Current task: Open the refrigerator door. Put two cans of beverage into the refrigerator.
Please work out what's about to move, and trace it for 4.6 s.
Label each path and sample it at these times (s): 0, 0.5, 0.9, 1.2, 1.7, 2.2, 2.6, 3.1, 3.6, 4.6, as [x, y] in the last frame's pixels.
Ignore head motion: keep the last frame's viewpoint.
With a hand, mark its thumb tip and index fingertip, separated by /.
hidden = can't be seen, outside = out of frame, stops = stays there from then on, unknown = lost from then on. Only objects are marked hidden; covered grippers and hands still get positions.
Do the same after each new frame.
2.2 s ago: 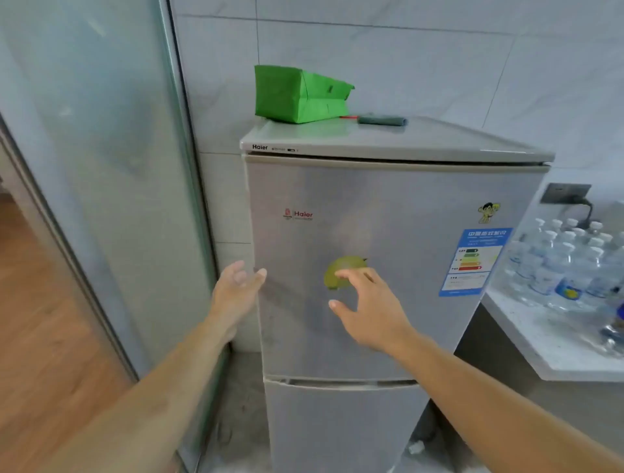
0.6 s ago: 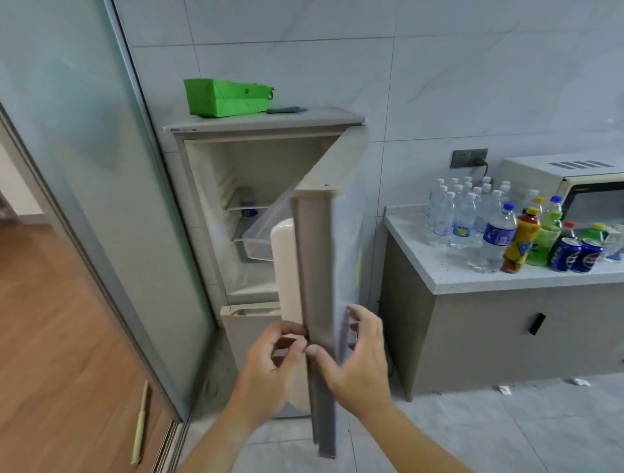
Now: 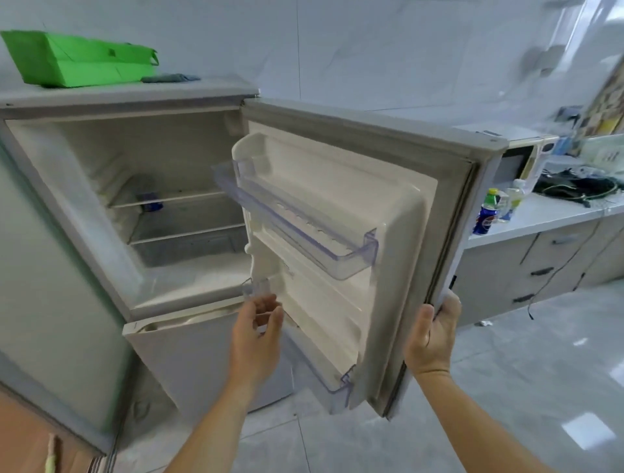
silver upper refrigerator door: [346, 249] [358, 213] [352, 200] [342, 197] [325, 196] [315, 232] stops
blue Pepsi can: [469, 220] [469, 220] [469, 220] [469, 220] [469, 220] [469, 220] [469, 220] [469, 220] [469, 220] [479, 231]
left hand: [279, 307]/[277, 298] [349, 270]/[348, 261] [401, 263]/[403, 254] [422, 256]/[421, 249] [424, 229]/[425, 219] [449, 246]/[453, 236] [481, 245]/[479, 240] [494, 233]/[479, 225] [487, 220]/[473, 199] [497, 225]/[476, 222]
right hand: [431, 295]/[425, 294] [472, 229]/[458, 234] [454, 205]/[451, 217] [445, 193]/[445, 203] [438, 188]/[438, 198] [470, 224]/[466, 225] [507, 250]/[505, 248] [525, 240]/[523, 237] [494, 216]/[499, 205] [495, 224]/[495, 212]

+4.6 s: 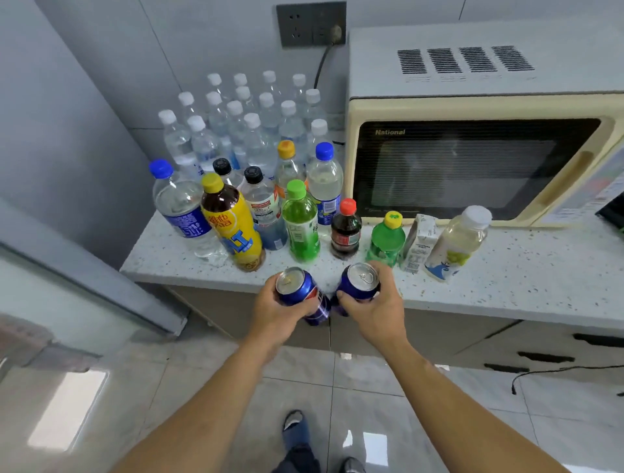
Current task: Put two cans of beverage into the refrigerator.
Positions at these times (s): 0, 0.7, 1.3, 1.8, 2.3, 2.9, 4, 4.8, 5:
blue Pepsi can: [301, 295] outside outside outside outside outside outside outside outside
blue Pepsi can: [356, 288] [98, 435] outside outside outside outside outside outside outside
left hand: [318, 303]/[298, 277] outside outside outside outside outside outside outside outside
right hand: [338, 295]/[360, 268] [73, 411]/[79, 421] outside outside outside outside outside outside outside

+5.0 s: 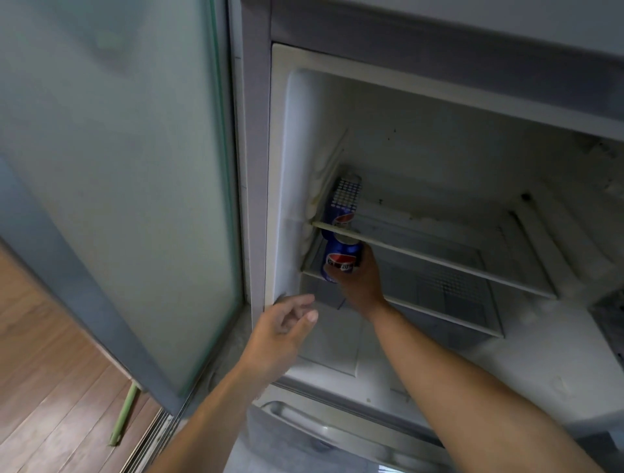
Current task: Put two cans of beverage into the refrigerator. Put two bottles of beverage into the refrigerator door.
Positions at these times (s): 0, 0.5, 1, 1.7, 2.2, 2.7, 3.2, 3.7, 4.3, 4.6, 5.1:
blue Pepsi can: [341, 256] [331, 238] stops
left hand: [314, 313]/[317, 298] [281, 352]/[286, 336] [297, 383]/[305, 393] outside outside outside outside outside outside outside outside
right hand: [326, 272]/[346, 246] [327, 256]/[343, 241] [395, 381]/[399, 371] outside unknown

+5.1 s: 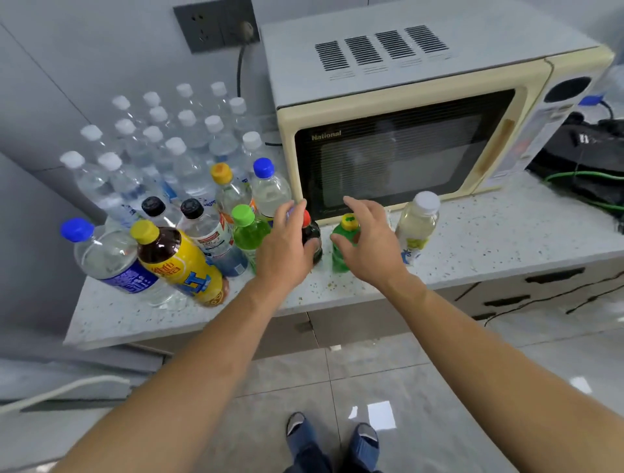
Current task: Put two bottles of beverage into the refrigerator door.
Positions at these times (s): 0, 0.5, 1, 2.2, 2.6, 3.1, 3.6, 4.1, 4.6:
small cola bottle with red cap: [311, 237] [309, 263] [307, 264] outside outside outside outside outside outside
small green bottle with yellow cap: [344, 244] [345, 263] [344, 264] outside outside outside outside outside outside
left hand: [316, 239]/[301, 201] [308, 253]/[302, 237] [325, 279]/[305, 251] outside outside outside outside outside outside
right hand: [335, 234]/[347, 199] [337, 250]/[345, 230] [330, 285]/[353, 245] outside outside outside outside outside outside

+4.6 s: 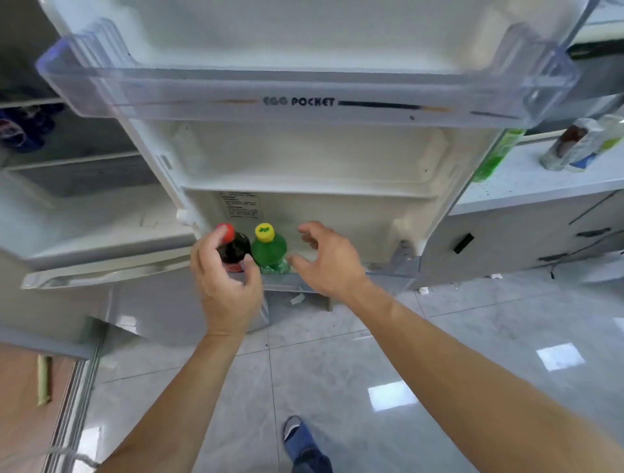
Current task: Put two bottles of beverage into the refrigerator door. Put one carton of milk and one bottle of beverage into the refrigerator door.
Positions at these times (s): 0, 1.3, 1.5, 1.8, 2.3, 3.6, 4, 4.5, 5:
small white and brown milk carton: [570, 144] [570, 144] [570, 144] [570, 144] [570, 144] [567, 182] [540, 228] [491, 320] [394, 343]
pale drink bottle with white cap: [606, 136] [606, 136] [606, 136] [606, 136] [606, 136] [615, 162] [617, 206] [585, 286] [528, 296]
left hand: [246, 260]/[224, 230] [522, 329]/[521, 319] [539, 277]/[538, 267] [560, 213]/[556, 204] [593, 157]/[563, 137] [563, 157]/[572, 173] [552, 212]/[548, 217] [537, 300]/[484, 297] [441, 331]/[389, 325]
right hand: [286, 256]/[298, 228] outside/[623, 402] outside outside/[620, 253] outside [605, 165]/[610, 155] [605, 213]/[614, 197] [576, 303]/[578, 275] [508, 331]/[525, 278]

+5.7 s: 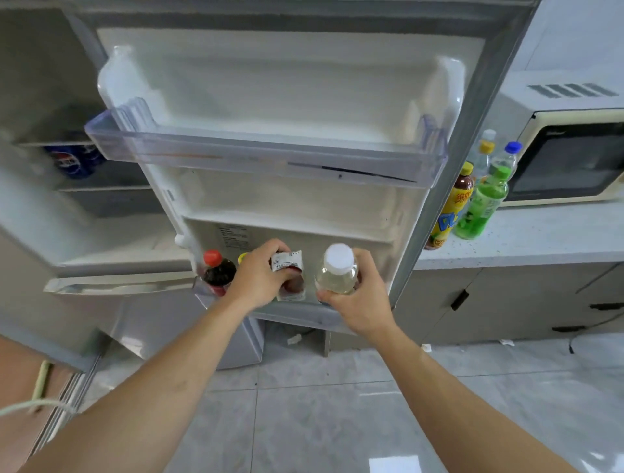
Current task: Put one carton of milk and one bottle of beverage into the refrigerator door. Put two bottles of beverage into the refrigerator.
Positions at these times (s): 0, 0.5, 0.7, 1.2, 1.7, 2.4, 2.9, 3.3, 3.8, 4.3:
pale drink bottle with white cap: [336, 275] [325, 278] [326, 285] [326, 284] [332, 285] stops
left hand: [297, 272]/[289, 260] [296, 283]/[299, 268] [291, 282]/[298, 266] [286, 280]/[294, 248] [338, 305]/[338, 276] [476, 353]/[475, 325] [474, 286]/[442, 262] [444, 222]/[403, 207] [433, 205]/[390, 191] [448, 199]/[407, 188]
right hand: [315, 294]/[339, 257] [313, 296]/[330, 257] [315, 298]/[331, 264] [322, 300]/[329, 263] [389, 296]/[388, 284] [540, 361]/[540, 350] [518, 300]/[519, 289] [481, 221]/[492, 203] [457, 199]/[467, 167] [456, 203]/[466, 176]

